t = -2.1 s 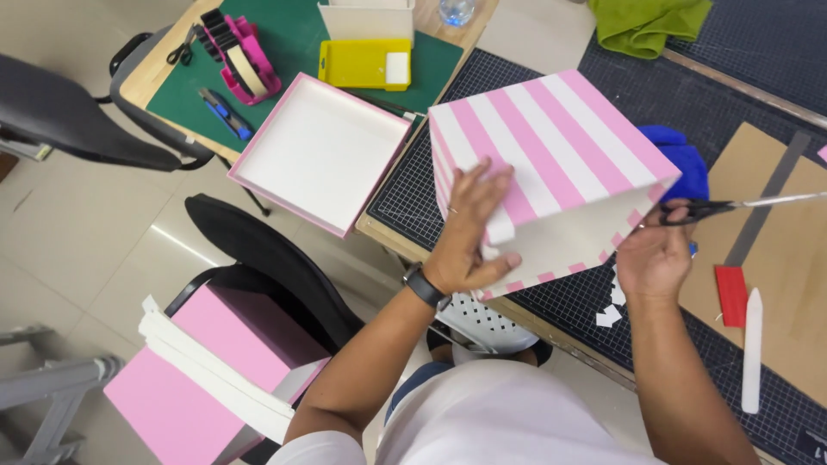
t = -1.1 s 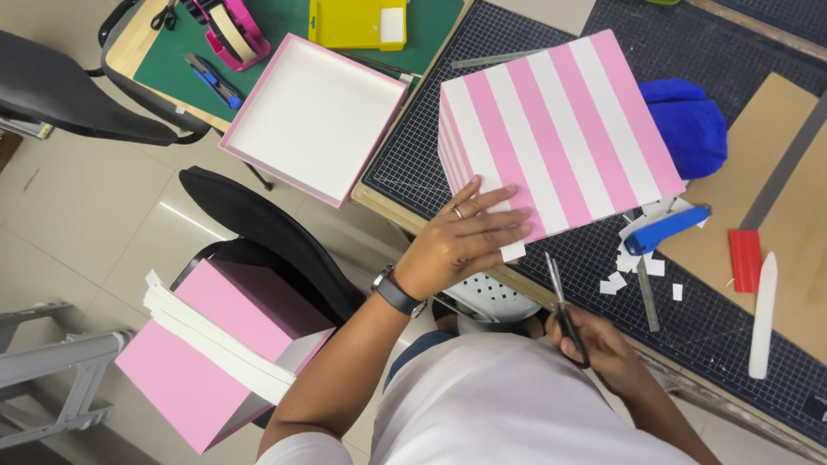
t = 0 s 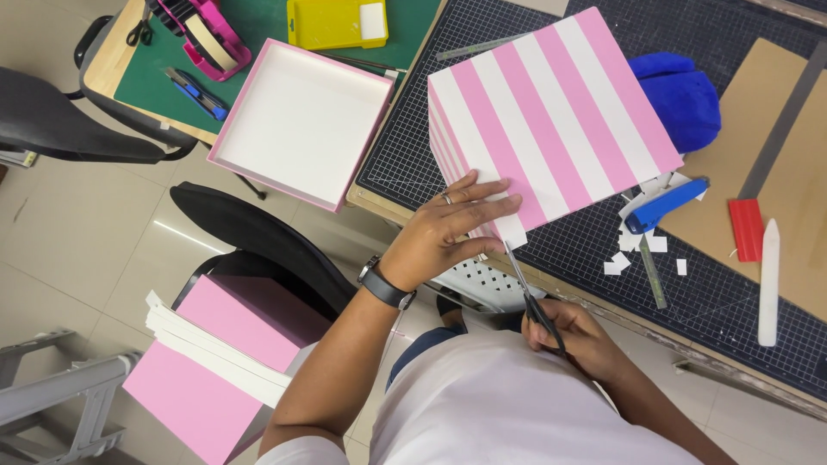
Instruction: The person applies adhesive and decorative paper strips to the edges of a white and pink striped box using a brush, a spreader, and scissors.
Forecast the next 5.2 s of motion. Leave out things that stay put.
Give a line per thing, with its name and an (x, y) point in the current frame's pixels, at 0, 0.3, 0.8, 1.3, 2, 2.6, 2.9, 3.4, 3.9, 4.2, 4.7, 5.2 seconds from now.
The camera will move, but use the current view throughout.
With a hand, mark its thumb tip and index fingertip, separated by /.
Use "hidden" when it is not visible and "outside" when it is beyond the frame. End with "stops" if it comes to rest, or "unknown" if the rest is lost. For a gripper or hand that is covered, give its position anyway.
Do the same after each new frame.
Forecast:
large black-handled scissors: (530, 298) (531, 299) (532, 297) (536, 299) (582, 289) (610, 272) (629, 269) (594, 284) (541, 290) (535, 292) stops
left hand: (514, 250)/(523, 203) (515, 251)/(524, 203) (514, 251)/(524, 201) (514, 253)/(524, 202) (494, 256)/(500, 231) (531, 251)/(502, 195) (515, 234)/(498, 193) (511, 238)/(515, 199) (508, 243)/(497, 188) (512, 245)/(498, 185) stops
right hand: (526, 329)/(526, 339) (529, 329)/(529, 341) (532, 327)/(534, 341) (538, 327)/(545, 341) (572, 320)/(580, 331) (593, 304)/(596, 313) (610, 304)/(614, 315) (587, 319)/(591, 325) (539, 316)/(534, 330) (533, 320)/(529, 334) (526, 324)/(523, 335) (528, 324)/(526, 337)

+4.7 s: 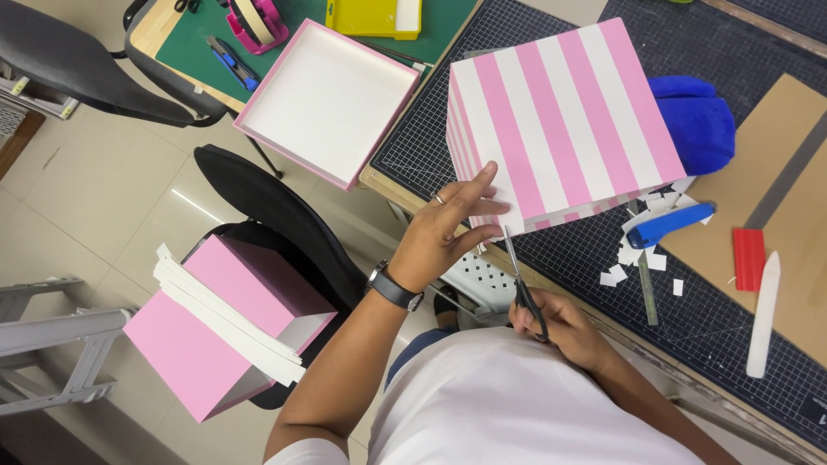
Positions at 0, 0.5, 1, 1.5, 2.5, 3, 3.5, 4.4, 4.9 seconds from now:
large black-handled scissors: (519, 283) (520, 285) (521, 286) (525, 289) (522, 285) (521, 286) (522, 284) (554, 294) (563, 299)
left hand: (507, 232)/(497, 166) (506, 234)/(497, 167) (505, 234)/(498, 167) (501, 239)/(502, 181) (505, 237)/(497, 174) (505, 235)/(498, 173) (504, 234)/(500, 174) (466, 241)/(456, 203) (520, 223)/(506, 173)
right hand: (512, 313)/(509, 325) (515, 314)/(511, 327) (516, 315)/(516, 329) (523, 319)/(529, 332) (518, 316)/(515, 327) (519, 314)/(519, 328) (521, 315)/(524, 329) (551, 322)/(556, 332) (556, 327)/(564, 337)

